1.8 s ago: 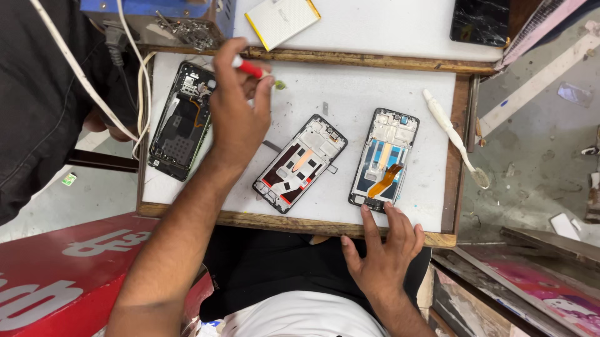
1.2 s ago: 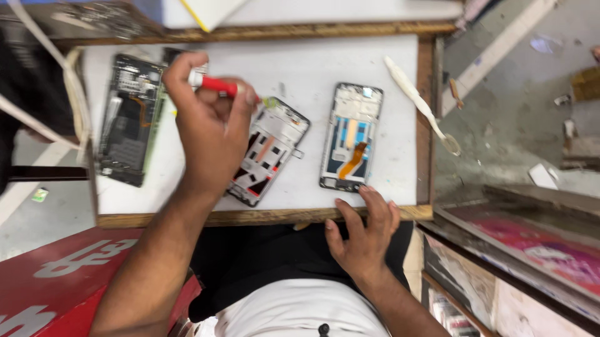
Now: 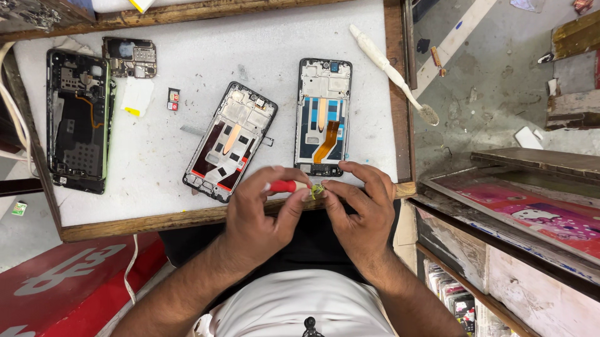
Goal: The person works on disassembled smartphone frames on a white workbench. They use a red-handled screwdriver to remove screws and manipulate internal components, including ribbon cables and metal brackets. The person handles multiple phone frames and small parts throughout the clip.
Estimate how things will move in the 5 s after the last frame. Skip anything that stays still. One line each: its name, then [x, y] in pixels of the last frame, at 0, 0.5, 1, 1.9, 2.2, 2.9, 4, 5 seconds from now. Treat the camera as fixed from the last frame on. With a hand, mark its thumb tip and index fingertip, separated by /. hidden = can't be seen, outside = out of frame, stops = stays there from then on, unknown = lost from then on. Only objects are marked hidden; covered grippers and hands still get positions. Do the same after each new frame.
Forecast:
red-handled screwdriver: [286, 186] [305, 185] [318, 162] hidden hidden hidden hidden hidden
left hand: [305, 192]/[278, 168] [317, 193]/[301, 182] [324, 173]/[314, 157] [345, 188]/[371, 166] [338, 178]/[365, 158] [333, 171]/[359, 149] [336, 169]/[364, 154] [337, 174]/[364, 156]
right hand: [323, 192]/[328, 184] [322, 192]/[332, 171] [326, 190]/[330, 171] [359, 186]/[359, 175] [333, 192]/[334, 175] [347, 185]/[348, 171] [333, 190]/[338, 168] [336, 186]/[346, 161]

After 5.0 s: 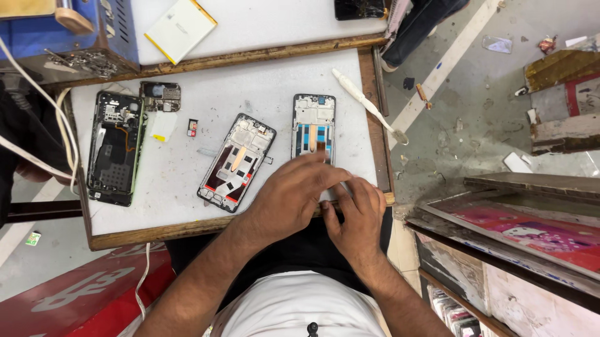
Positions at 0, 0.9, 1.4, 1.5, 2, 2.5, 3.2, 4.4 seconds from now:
red-handled screwdriver: hidden hidden [145, 138] [150, 140] [149, 165] stops
left hand: [323, 187]/[343, 170] [301, 181]/[302, 164] [161, 161]/[146, 140] [163, 162]/[152, 143] [312, 197]/[319, 181] [314, 196]/[320, 183] [313, 197]/[320, 185] [306, 203]/[294, 193]
right hand: [327, 203]/[335, 180] [329, 207]/[335, 182] [338, 204]/[336, 186] [338, 204]/[335, 187] [336, 199]/[334, 181] [335, 196]/[331, 178] [330, 177]/[330, 168] [326, 184]/[335, 146]

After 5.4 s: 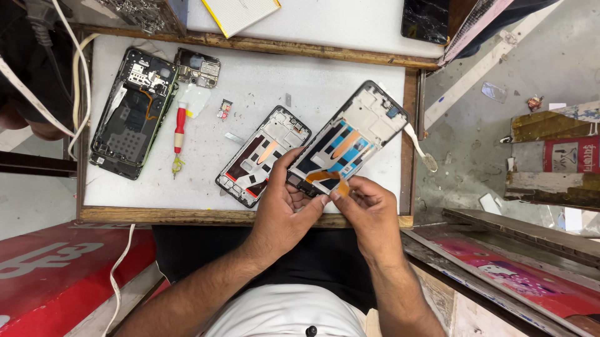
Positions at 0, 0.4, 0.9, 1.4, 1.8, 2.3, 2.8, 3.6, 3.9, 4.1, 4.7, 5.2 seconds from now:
phone frame with blue patches and orange ribbon cable: [347, 140] [347, 148] [349, 152] [354, 153] [359, 155] [365, 163] [365, 161] [365, 159] stops
left hand: [322, 199]/[303, 150] [323, 202]/[305, 153] [322, 204]/[305, 151] [327, 204]/[309, 153] [328, 209]/[311, 155] [328, 207]/[314, 161] [328, 204]/[316, 161] [331, 202]/[318, 170] [333, 200]/[319, 172] [333, 203]/[320, 173] [330, 200]/[313, 148] [334, 201]/[314, 151]
right hand: [336, 195]/[333, 184] [336, 194]/[330, 193] [334, 198]/[332, 195] [337, 204]/[334, 192] [340, 203]/[340, 196] [339, 204]/[341, 197] [337, 205]/[340, 195] [339, 203]/[342, 197] [339, 202]/[344, 195] [341, 201]/[345, 191] [345, 196]/[343, 188] [355, 192]/[352, 186]

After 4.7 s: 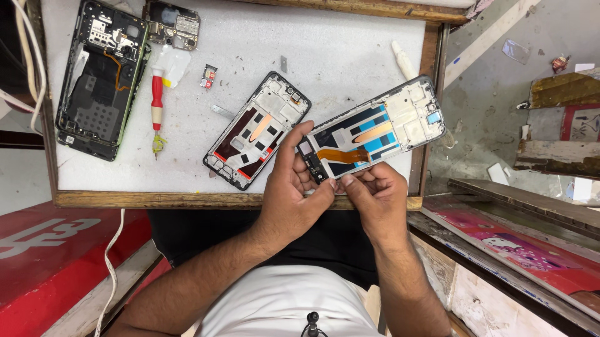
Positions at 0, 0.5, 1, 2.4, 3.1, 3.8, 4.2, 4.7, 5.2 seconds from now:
phone frame with blue patches and orange ribbon cable: [369, 131] [367, 133] [365, 135] [351, 141] [350, 140] [351, 141] [351, 142] [350, 145] [356, 143]
left hand: [329, 182]/[310, 123] [333, 183]/[312, 127] [336, 186]/[312, 131] [332, 183]/[302, 132] [332, 178]/[302, 126] [328, 182]/[300, 135] [330, 183]/[301, 136] [331, 184]/[302, 139] [338, 186]/[311, 134]
right hand: [345, 176]/[343, 168] [357, 172]/[353, 166] [361, 168]/[370, 160] [395, 169]/[422, 152] [388, 174]/[401, 160] [356, 174]/[342, 180] [372, 170]/[343, 178] [383, 167]/[369, 161] [388, 161]/[378, 159]

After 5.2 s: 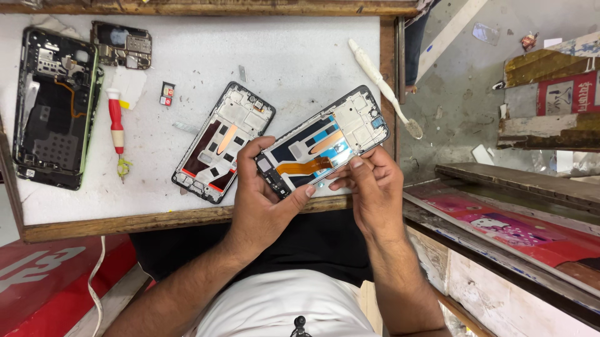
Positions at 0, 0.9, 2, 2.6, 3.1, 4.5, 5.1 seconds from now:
red-handled screwdriver: [117, 133] [117, 133] [117, 133] [117, 133] [117, 133] [291, 163] [293, 167]
phone frame with blue patches and orange ribbon cable: [322, 143] [316, 124] [310, 123] [307, 124] [304, 125] [308, 123] [309, 125]
left hand: [308, 188]/[274, 139] [303, 184]/[316, 168] [304, 191]/[316, 174] [295, 190]/[305, 168] [279, 181]/[279, 163] [307, 168]/[294, 153] [309, 170]/[297, 158]
right hand: [356, 157]/[347, 156] [345, 118]/[337, 127] [335, 129]/[336, 116] [319, 166]/[331, 116] [314, 170]/[330, 117] [322, 168]/[335, 119] [321, 172]/[336, 120]

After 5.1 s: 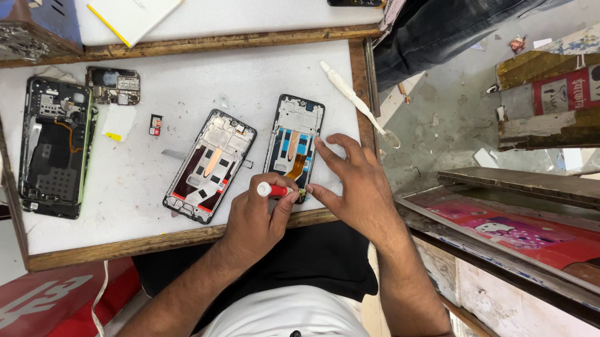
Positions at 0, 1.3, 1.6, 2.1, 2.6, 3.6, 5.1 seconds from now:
red-handled screwdriver: [278, 191] [280, 194] [280, 193] [298, 212] [273, 196] [281, 199] [95, 170]
left hand: [294, 193]/[282, 182] [295, 195]/[282, 186] [296, 194]/[283, 183] [303, 201]/[299, 193] [291, 190]/[274, 184] [298, 194]/[284, 185] [116, 184]/[76, 165]

